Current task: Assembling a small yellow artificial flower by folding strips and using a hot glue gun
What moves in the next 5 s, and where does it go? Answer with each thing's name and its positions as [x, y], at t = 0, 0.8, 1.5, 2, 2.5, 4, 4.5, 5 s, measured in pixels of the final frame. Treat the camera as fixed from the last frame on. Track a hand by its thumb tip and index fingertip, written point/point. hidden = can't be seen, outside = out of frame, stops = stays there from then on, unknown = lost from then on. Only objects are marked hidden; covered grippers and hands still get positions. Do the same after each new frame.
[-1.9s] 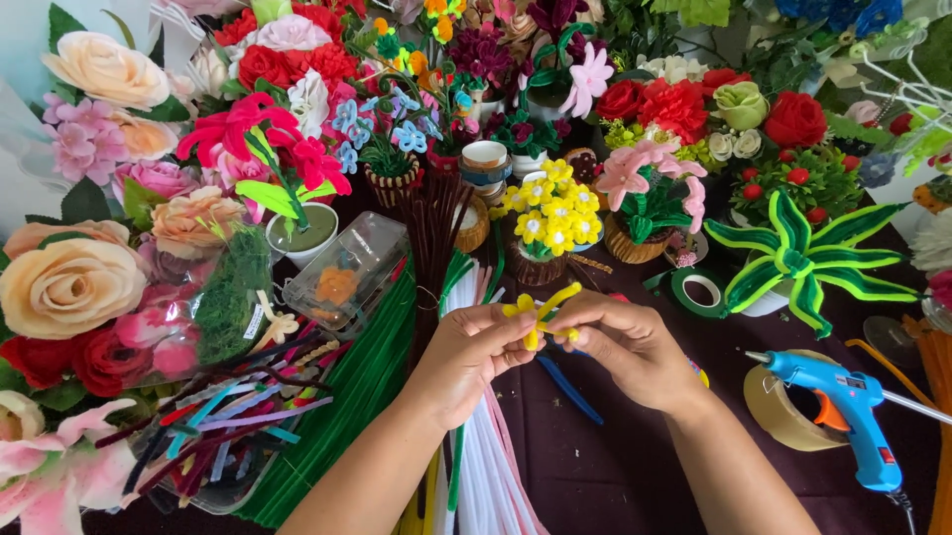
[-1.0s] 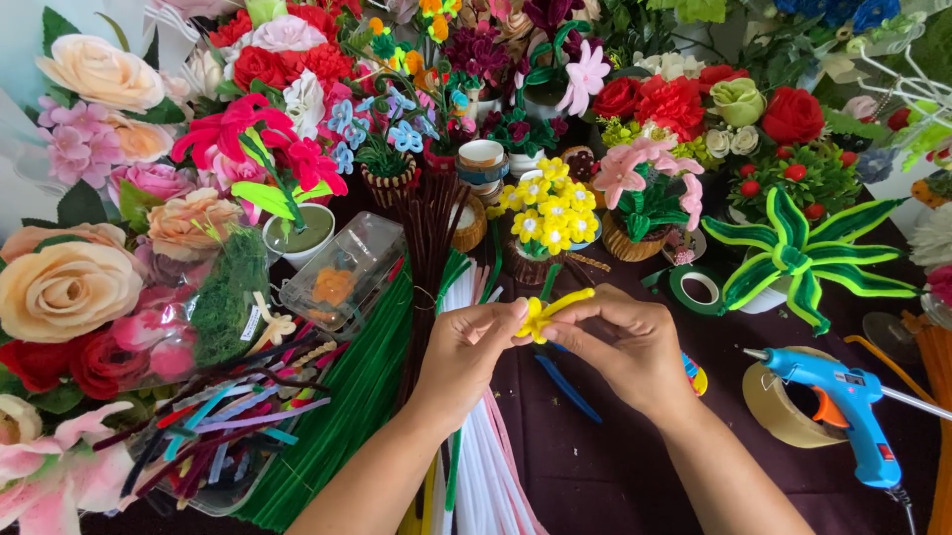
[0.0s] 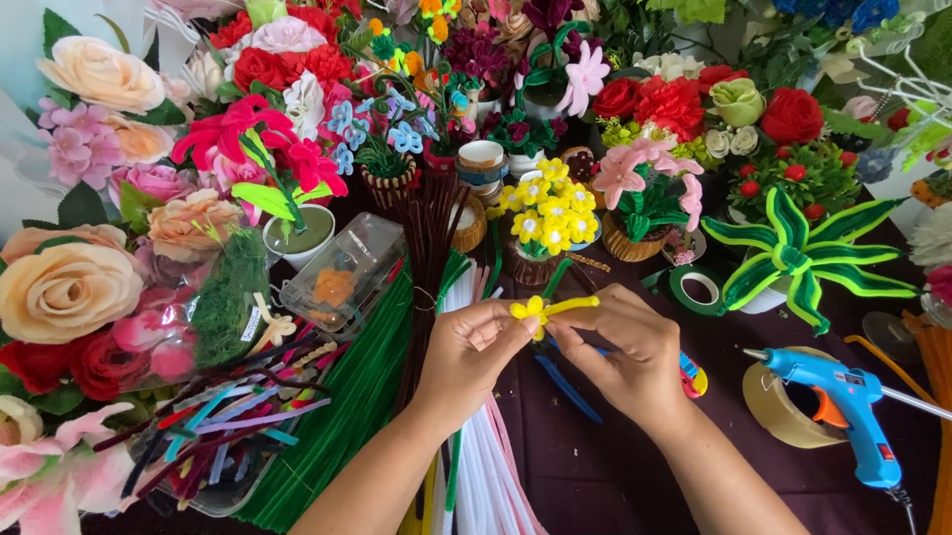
yellow pipe cleaner flower with green stem: [534, 314] [537, 324] [529, 322] [536, 329] [532, 319] [518, 304] [539, 332] [536, 332]
left hand: [539, 324]/[544, 320] [541, 336]/[545, 326] [537, 331]/[535, 338] [546, 338]/[543, 344] [534, 326]/[536, 314] [521, 310]/[518, 304] [548, 339]/[544, 325] [542, 335]/[545, 323]
right hand: [548, 325]/[547, 322] [549, 328]/[554, 337] [559, 325]/[552, 345] [567, 330]/[558, 349] [538, 325]/[542, 334] [575, 302]/[564, 305] [586, 315]/[560, 307] [576, 342]/[554, 344]

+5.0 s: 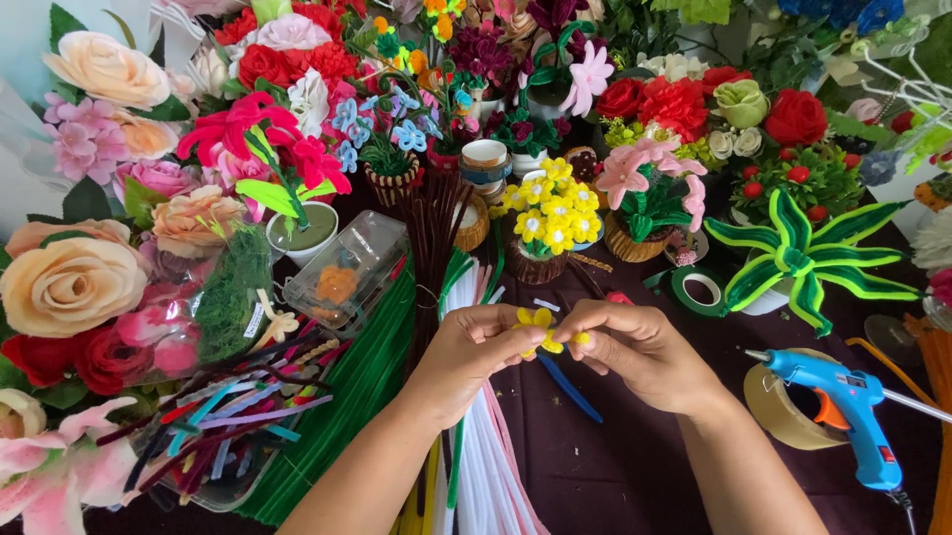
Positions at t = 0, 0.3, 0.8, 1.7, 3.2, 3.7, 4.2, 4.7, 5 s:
yellow pipe cleaner flower with green stem: [538, 330] [541, 326] [538, 322] [530, 304] [535, 310] [537, 316] [542, 322] [536, 321] [540, 330]
left hand: [544, 333]/[547, 321] [542, 326]/[552, 318] [537, 311]/[550, 314] [529, 311]/[536, 301] [542, 315]/[546, 307] [549, 332]/[549, 319] [544, 331]/[545, 324] [539, 333]/[541, 327] [542, 338]/[539, 338]
right hand: [578, 340]/[556, 342] [580, 344]/[561, 344] [561, 354]/[559, 340] [549, 323]/[555, 308] [551, 313]/[548, 318] [549, 316]/[550, 323] [552, 330]/[552, 342] [569, 320]/[554, 342] [574, 326]/[563, 344]

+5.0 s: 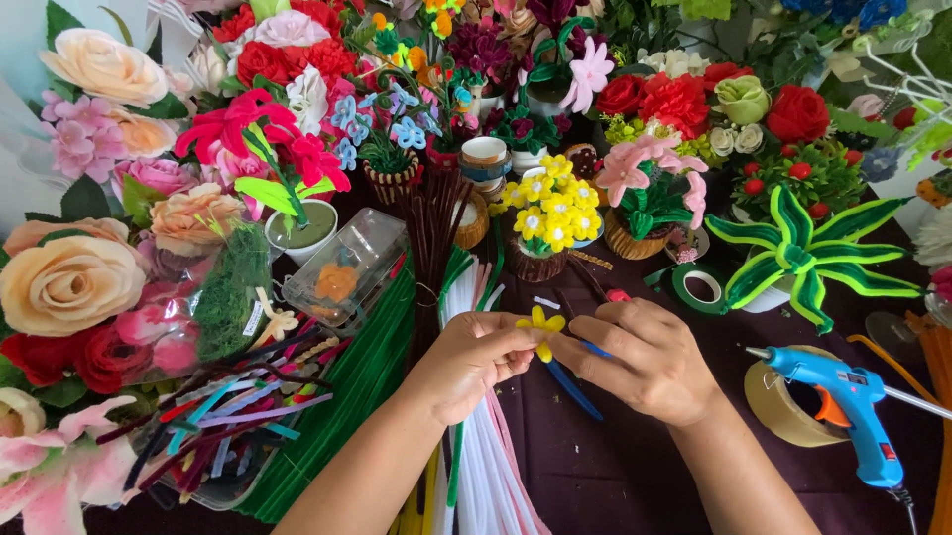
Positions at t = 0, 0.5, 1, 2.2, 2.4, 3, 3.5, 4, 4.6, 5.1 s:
yellow pipe cleaner flower with green stem: [540, 328] [544, 326] [532, 311] [530, 312] [529, 310] [535, 320] [534, 314] [534, 315] [538, 323] [540, 321]
left hand: [542, 336]/[539, 336] [549, 338]/[550, 323] [541, 322]/[540, 305] [537, 319]/[534, 309] [537, 318]/[536, 305] [540, 326]/[540, 313] [542, 326]/[539, 298] [542, 326]/[539, 310] [542, 329]/[544, 318] [540, 328]/[544, 320]
right hand: [574, 324]/[563, 343] [563, 331]/[553, 333] [553, 310]/[545, 324] [549, 306]/[542, 332] [548, 303]/[541, 324] [553, 309]/[557, 314] [545, 307]/[549, 307] [553, 303]/[551, 317] [551, 305]/[549, 307] [552, 309]/[551, 316]

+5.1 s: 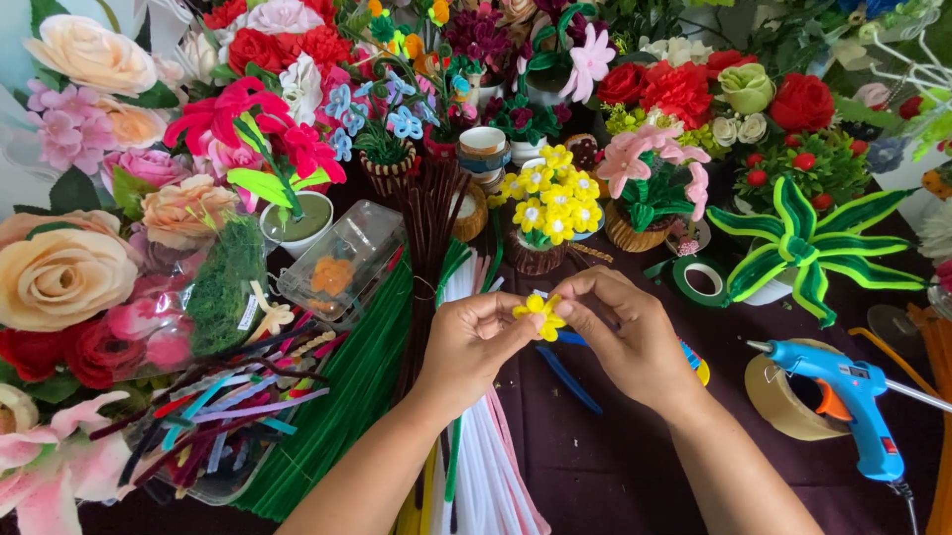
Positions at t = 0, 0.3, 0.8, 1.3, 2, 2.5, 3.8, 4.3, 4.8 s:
yellow pipe cleaner flower with green stem: [541, 314] [538, 312] [539, 326] [537, 327] [541, 312] [539, 318] [527, 296] [533, 305] [526, 292]
left hand: [542, 321]/[546, 313] [544, 324]/[543, 314] [543, 335]/[537, 326] [536, 336]/[536, 329] [547, 323]/[547, 309] [543, 327]/[541, 313] [535, 312]/[531, 300] [535, 312]/[536, 300] [532, 302]/[530, 292]
right hand: [554, 302]/[553, 308] [542, 309]/[536, 309] [549, 318]/[541, 331] [546, 316]/[539, 328] [557, 305]/[547, 308] [547, 305]/[547, 325] [545, 310]/[541, 305] [556, 305]/[543, 320] [529, 313]/[534, 315]

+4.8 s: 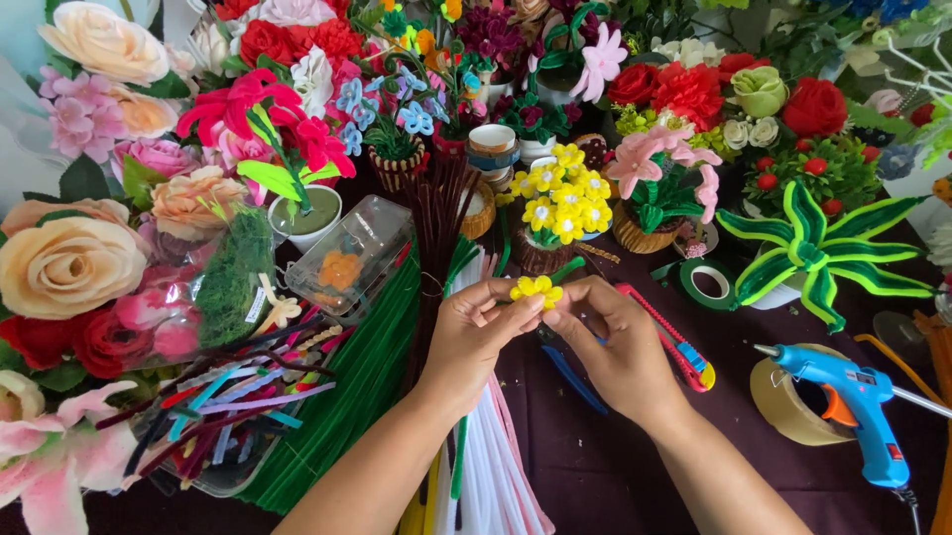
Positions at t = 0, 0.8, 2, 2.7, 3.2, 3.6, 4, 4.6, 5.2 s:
yellow pipe cleaner flower with green stem: [535, 291] [544, 300] [555, 307] [545, 319] [539, 300] [542, 303] [535, 293] [548, 302] [537, 290]
left hand: [541, 301]/[539, 291] [558, 312]/[554, 294] [549, 310]/[544, 278] [555, 328]/[549, 314] [547, 308]/[543, 302] [544, 314]/[541, 306] [542, 303]/[540, 293] [549, 313]/[550, 303] [535, 300]/[537, 298]
right hand: [538, 312]/[543, 314] [566, 297]/[558, 304] [574, 303]/[565, 313] [559, 312]/[553, 326] [550, 304]/[547, 314] [556, 309]/[547, 320] [546, 306]/[545, 313] [565, 297]/[552, 313] [541, 306]/[542, 310]

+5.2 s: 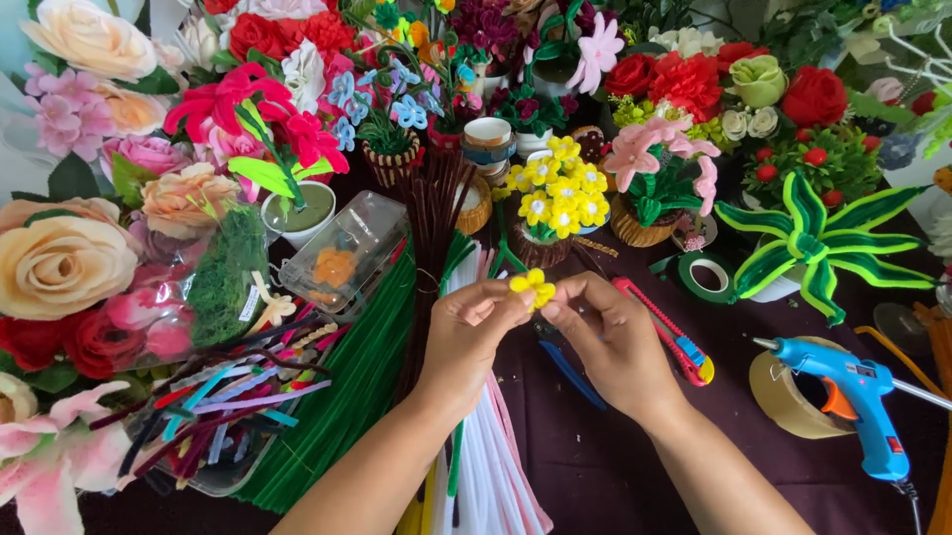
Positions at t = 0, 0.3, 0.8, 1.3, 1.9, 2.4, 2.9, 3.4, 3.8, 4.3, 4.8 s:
yellow pipe cleaner flower with green stem: [533, 287] [535, 292] [537, 296] [538, 298] [545, 301] [545, 322] [552, 302] [543, 308] [533, 295] [543, 304] [539, 294]
left hand: [531, 297]/[533, 294] [542, 306]/[541, 288] [542, 306]/[540, 286] [544, 307]/[542, 287] [557, 312]/[549, 280] [544, 326]/[539, 315] [551, 319]/[549, 292] [547, 315]/[539, 296] [536, 306]/[530, 290] [544, 311]/[545, 301] [541, 307]/[542, 293]
right hand: [537, 302]/[538, 307] [554, 296]/[549, 304] [553, 297]/[547, 311] [555, 299]/[545, 317] [565, 298]/[558, 312] [558, 316]/[557, 324] [571, 301]/[566, 310] [561, 300]/[556, 312] [544, 303]/[539, 302] [558, 304]/[547, 311] [556, 294]/[546, 304]

